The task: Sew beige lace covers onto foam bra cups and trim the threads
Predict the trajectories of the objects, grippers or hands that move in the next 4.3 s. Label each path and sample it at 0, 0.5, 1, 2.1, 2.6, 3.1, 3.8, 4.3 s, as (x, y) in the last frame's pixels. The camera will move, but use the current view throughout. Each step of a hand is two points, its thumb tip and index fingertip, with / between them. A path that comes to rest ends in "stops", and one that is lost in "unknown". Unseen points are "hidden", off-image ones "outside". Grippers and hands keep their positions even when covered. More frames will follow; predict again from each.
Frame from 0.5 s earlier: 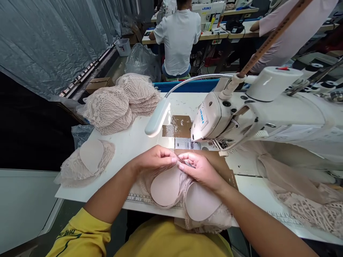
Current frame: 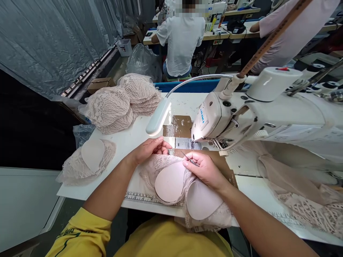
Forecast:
black thread snips: (190, 160) (193, 160) (193, 161) (196, 157) (177, 148) (156, 138) (229, 162) (280, 178)
beige lace foam bra cup: (167, 180) (167, 178) (171, 181) (179, 169) (170, 179) (127, 147) (111, 110) (105, 108)
beige lace foam bra cup: (206, 202) (206, 202) (205, 202) (205, 204) (174, 173) (150, 150) (137, 90) (135, 85)
left hand: (164, 136)/(172, 149) (165, 140)/(167, 144) (177, 160)/(175, 165) (180, 160)/(179, 162) (171, 170)/(173, 171) (104, 139)/(104, 140) (113, 113)/(108, 96) (144, 175)/(149, 159)
right hand: (183, 161)/(184, 164) (185, 160)/(188, 164) (185, 162)/(183, 162) (190, 157)/(191, 161) unknown

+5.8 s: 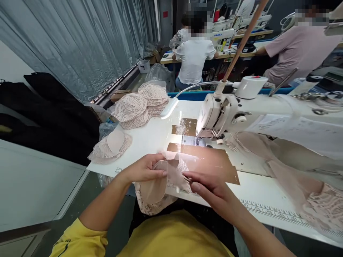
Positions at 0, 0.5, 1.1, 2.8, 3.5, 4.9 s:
black thread snips: (188, 178) (170, 168) (216, 167) (238, 170) stops
beige lace foam bra cup: (177, 173) (172, 165) (172, 162) (209, 189) (187, 199) (186, 172)
beige lace foam bra cup: (153, 191) (151, 195) (138, 173) (137, 158) stops
left hand: (168, 173)/(174, 166) (165, 182)/(167, 173) (148, 150)/(153, 137) (181, 179)/(180, 182) (175, 187)/(184, 178) (161, 154)/(180, 161)
right hand: (193, 182)/(182, 173) (168, 170)/(172, 181) (214, 168)/(212, 161) unknown

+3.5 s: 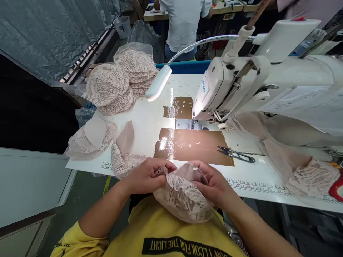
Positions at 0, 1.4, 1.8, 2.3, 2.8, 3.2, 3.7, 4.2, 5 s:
beige lace foam bra cup: (183, 191) (182, 163) (183, 163) (176, 170) (175, 174) (175, 175) (174, 173) (176, 175) (177, 177)
left hand: (170, 181)/(180, 169) (151, 147)/(175, 151) (177, 178)/(178, 173) (176, 165)/(181, 151) (178, 152)/(176, 159) (180, 156)/(180, 160) (177, 165)/(180, 149) (176, 164)/(178, 161) (178, 157)/(178, 164)
right hand: (188, 184)/(183, 169) (200, 157)/(201, 164) (199, 155)/(200, 163) (183, 164)/(178, 164) (179, 164)/(178, 169) (179, 164)/(178, 168) (179, 164)/(179, 169) (181, 159)/(181, 163) (181, 157)/(182, 163)

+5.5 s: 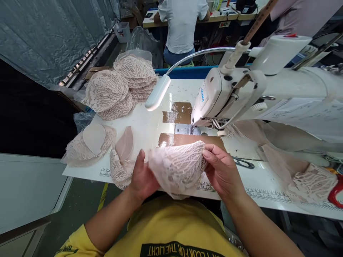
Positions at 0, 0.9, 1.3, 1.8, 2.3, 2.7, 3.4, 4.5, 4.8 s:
beige lace foam bra cup: (178, 168) (186, 161) (183, 164) (179, 186) (176, 169) (147, 129) (174, 131) (175, 125) (175, 125)
left hand: (151, 147)/(174, 152) (160, 161)/(166, 173) (155, 166)/(154, 157) (181, 173)/(179, 178) (168, 148)/(164, 154) (177, 131)/(174, 137) unknown
right hand: (199, 152)/(197, 156) (208, 148)/(210, 145) (199, 155)/(200, 157) (184, 177)/(186, 182) (194, 160)/(191, 161) (215, 151)/(211, 150) (202, 145)/(193, 143) (204, 142)/(193, 136) (204, 142)/(193, 137)

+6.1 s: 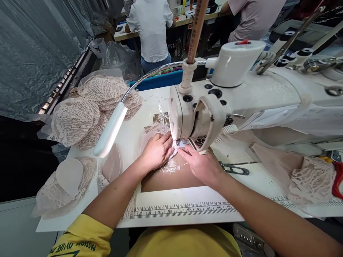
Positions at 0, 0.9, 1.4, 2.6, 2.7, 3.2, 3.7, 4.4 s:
beige lace foam bra cup: (157, 140) (96, 167) (97, 182) stops
beige lace foam bra cup: (110, 169) (110, 169) (128, 195) (178, 214) (178, 215) (192, 215) (202, 226) (184, 215)
left hand: (174, 148)/(173, 144) (117, 148)/(117, 140) (102, 181)/(104, 183) (116, 204)/(119, 210) (115, 208)/(117, 216) (87, 251)/outside (147, 171)/(146, 163) (183, 243)/(186, 224)
right hand: (192, 156)/(179, 150) (185, 222)/(177, 226) (180, 198)/(170, 186) (182, 209)/(176, 195) (183, 210)/(178, 196) (194, 209)/(189, 197) (220, 235)/(202, 206) (192, 219)/(185, 199)

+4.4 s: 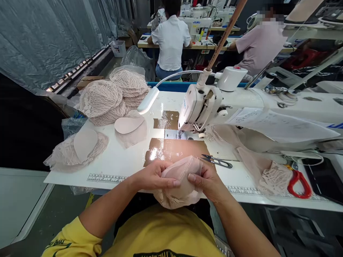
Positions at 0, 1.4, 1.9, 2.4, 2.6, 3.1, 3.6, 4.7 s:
beige lace foam bra cup: (180, 183) (175, 179) (172, 175) (184, 172) (183, 168) (175, 191) (174, 179) (181, 163)
left hand: (181, 185)/(183, 182) (160, 165)/(161, 162) (164, 161)/(163, 158) (157, 165)/(161, 162) (160, 170)/(158, 176) (169, 192)/(174, 157) (165, 187)/(169, 183) (161, 192)/(158, 192)
right hand: (188, 176)/(183, 168) (200, 185)/(196, 192) (190, 181)/(186, 185) (206, 177)/(205, 183) (204, 170)/(205, 177) (174, 192)/(169, 184) (185, 170)/(179, 160) (190, 165)/(191, 162)

